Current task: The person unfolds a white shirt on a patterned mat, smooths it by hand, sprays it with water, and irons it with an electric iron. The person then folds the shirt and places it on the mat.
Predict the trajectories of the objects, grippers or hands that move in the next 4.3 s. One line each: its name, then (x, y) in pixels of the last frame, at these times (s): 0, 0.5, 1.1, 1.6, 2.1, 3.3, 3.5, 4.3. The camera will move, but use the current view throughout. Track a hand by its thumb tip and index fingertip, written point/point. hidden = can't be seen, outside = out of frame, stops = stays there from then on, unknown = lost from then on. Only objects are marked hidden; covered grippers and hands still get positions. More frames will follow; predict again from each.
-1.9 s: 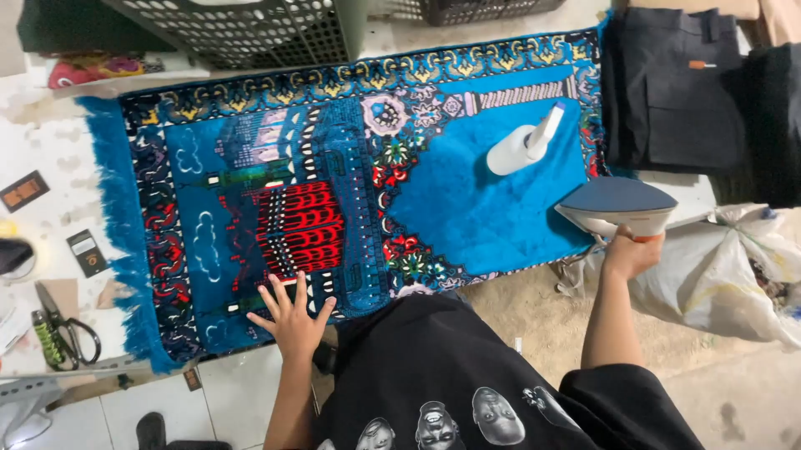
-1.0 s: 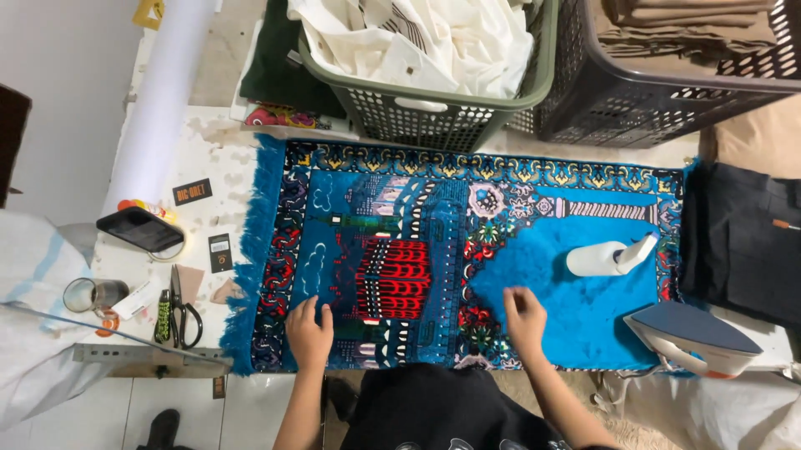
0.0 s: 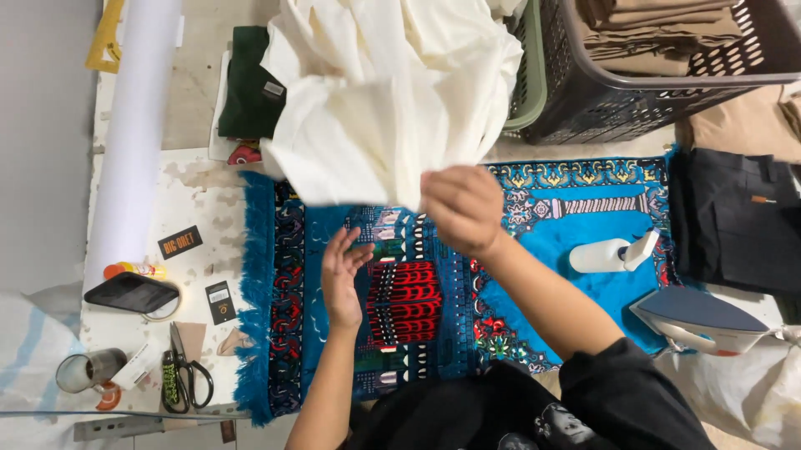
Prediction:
white shirt: (388, 112) (386, 129) (386, 117) stops
black smartphone: (131, 292) (131, 292) (131, 292) (126, 297) (119, 306) (139, 316) (148, 313) (155, 313)
left hand: (339, 263)/(344, 231) (249, 278)/(234, 257) (210, 262)/(189, 264) (198, 278)/(190, 283) (202, 303)/(170, 286) (195, 311)/(180, 284) (192, 314)/(181, 285) (181, 331)/(178, 277)
right hand: (425, 206)/(414, 206) (418, 229)/(417, 229) (430, 232)/(431, 229) (437, 222)/(437, 221) (439, 223)/(442, 222) (434, 225)/(437, 224) stops

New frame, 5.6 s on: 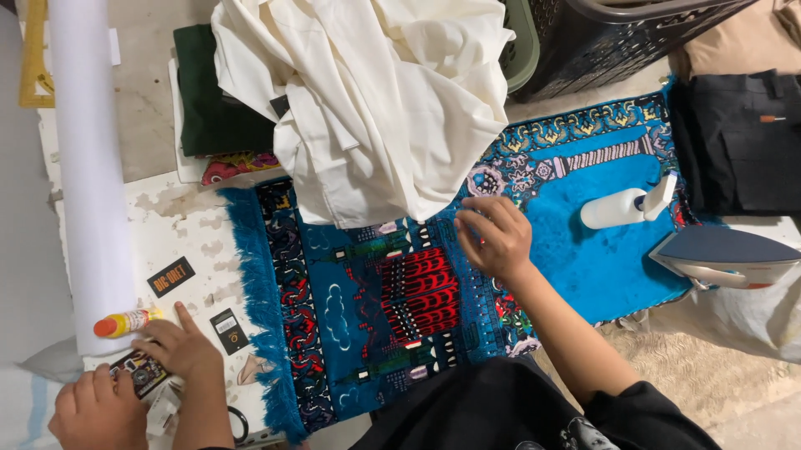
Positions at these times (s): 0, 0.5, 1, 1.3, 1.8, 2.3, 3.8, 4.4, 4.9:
white shirt: (373, 115) (397, 121) (379, 182) (407, 208) (367, 301) (401, 295) (350, 277) (379, 285) (382, 288)
white spray bottle: (625, 206) (625, 206) (625, 206) (625, 206) (625, 206) (625, 206) outside outside outside
left hand: (142, 364)/(129, 371) (340, 185)/(331, 183) (338, 287)/(327, 265) (395, 236)/(393, 220) (272, 434)/(272, 371) (310, 408)/(264, 424) (331, 407)/(330, 405) (332, 410)/(311, 431) (329, 430)/(304, 422)
right hand: (455, 209)/(465, 207) (498, 182)/(491, 158) (568, 321)/(563, 300) (550, 347)/(551, 354) (550, 323)/(548, 323) (586, 295)/(587, 301) outside outside outside

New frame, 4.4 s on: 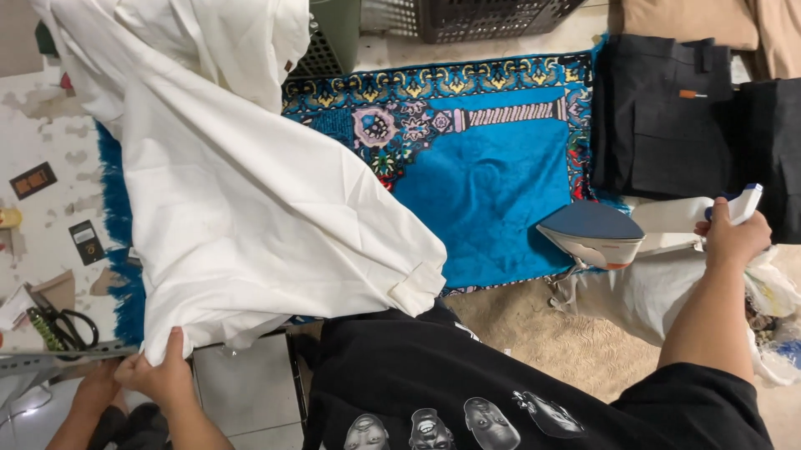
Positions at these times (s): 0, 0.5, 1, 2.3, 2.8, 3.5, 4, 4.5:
white shirt: (257, 219) (268, 219) (281, 216) (269, 160) (297, 184) (323, 215) (305, 212) (307, 190)
left hand: (171, 328)/(152, 345) (167, 347)/(150, 336) (156, 332)/(155, 310) outside (40, 325)/(53, 284) (202, 394)/(194, 406) (16, 380)/outside (125, 157)/(56, 118)
right hand: (721, 195)/(721, 211) (733, 330)/(729, 319) (432, 266)/(437, 267) (510, 135)/(504, 118) (521, 198)/(505, 176) (495, 282)/(507, 277) (458, 284)/(502, 281) (371, 91)/(391, 36)

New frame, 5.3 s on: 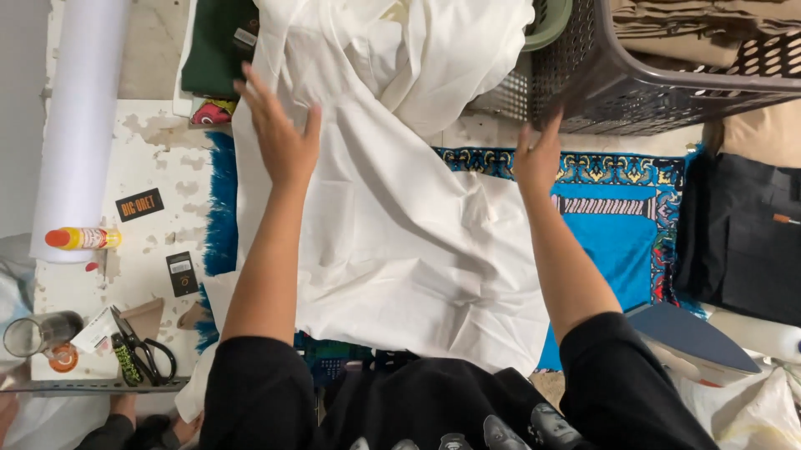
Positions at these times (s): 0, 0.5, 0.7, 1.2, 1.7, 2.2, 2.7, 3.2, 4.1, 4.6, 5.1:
white shirt: (394, 238) (427, 225) (413, 220) (413, 217) (409, 244) (409, 247) (406, 244) (397, 251) (418, 227) (407, 240) (408, 245)
left hand: (319, 103)/(248, 66) (302, 165)/(286, 153) (295, 207)/(265, 192) (279, 319)/(236, 313) (271, 427)/(270, 423) (255, 374)/(251, 375) (228, 373)/(229, 363) (232, 213)/(222, 205) (224, 105)/(215, 106) (323, 236)/(295, 214) (295, 339)/(259, 329)
right hand: (524, 127)/(555, 104) (597, 155)/(613, 154) (579, 168)/(620, 144) (530, 329)/(566, 330) (578, 348)/(580, 347) (592, 361)/(590, 356) (575, 368)/(594, 358) (540, 220)/(540, 206) (610, 145)/(612, 146) (529, 243)/(551, 222) (541, 332)/(567, 318)

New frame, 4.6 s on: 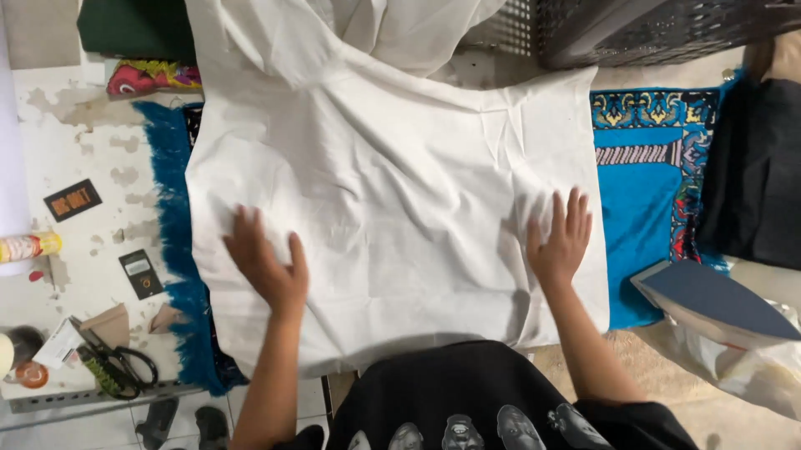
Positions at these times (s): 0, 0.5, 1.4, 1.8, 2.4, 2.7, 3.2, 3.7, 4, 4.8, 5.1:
white shirt: (394, 219) (397, 226) (397, 232) (407, 226) (421, 220) (422, 212) (433, 185) (436, 197) (425, 230) (391, 238) (390, 246)
left hand: (293, 229)/(254, 208) (281, 337)/(240, 330) (197, 376)/(187, 382) (254, 292)/(236, 284) (536, 96)/(536, 74) (542, 81)/(548, 83) (570, 54)/(589, 54) (567, 151)/(584, 123) (377, 312)/(360, 295) (211, 351)/(214, 353) (220, 347)/(205, 338)
right hand: (535, 214)/(561, 189) (548, 307)/(576, 289) (594, 319)/(603, 302) (587, 309)/(595, 305) (584, 325)/(585, 315) (586, 325)/(580, 317) (585, 327)/(578, 319) (610, 315)/(616, 311) (556, 299)/(579, 277) (549, 283)/(570, 254) (551, 280)/(583, 257)

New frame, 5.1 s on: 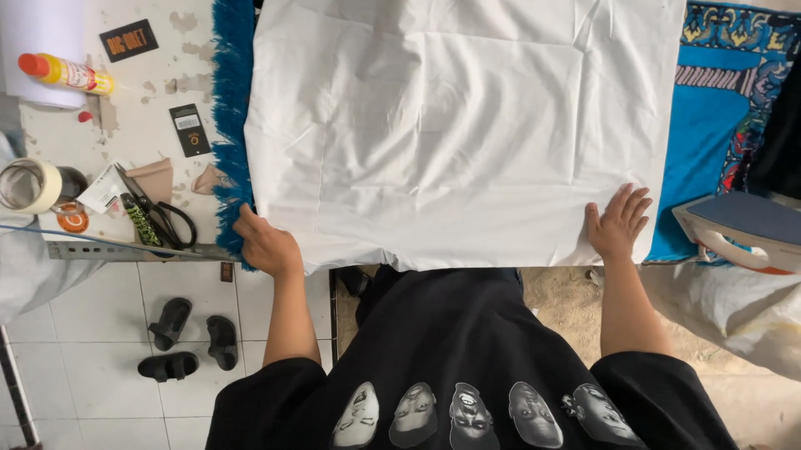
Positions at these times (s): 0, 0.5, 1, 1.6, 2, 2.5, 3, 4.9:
white shirt: (451, 125) (463, 144) (495, 143) (495, 143) (495, 143) (470, 149) (464, 153) (464, 153)
white spray bottle: outside outside outside outside (753, 250) (624, 278) (603, 241) hidden
left hand: (258, 222)/(247, 208) (386, 190)/(361, 159) (516, 237)/(524, 206) (541, 253)/(543, 231) (321, 276)/(294, 276) (325, 276)/(312, 271) (383, 300)/(385, 301) (406, 288)/(397, 295)
right hand: (593, 202)/(630, 184) (589, 227)/(608, 206) (697, 285)/(724, 280) outside unknown

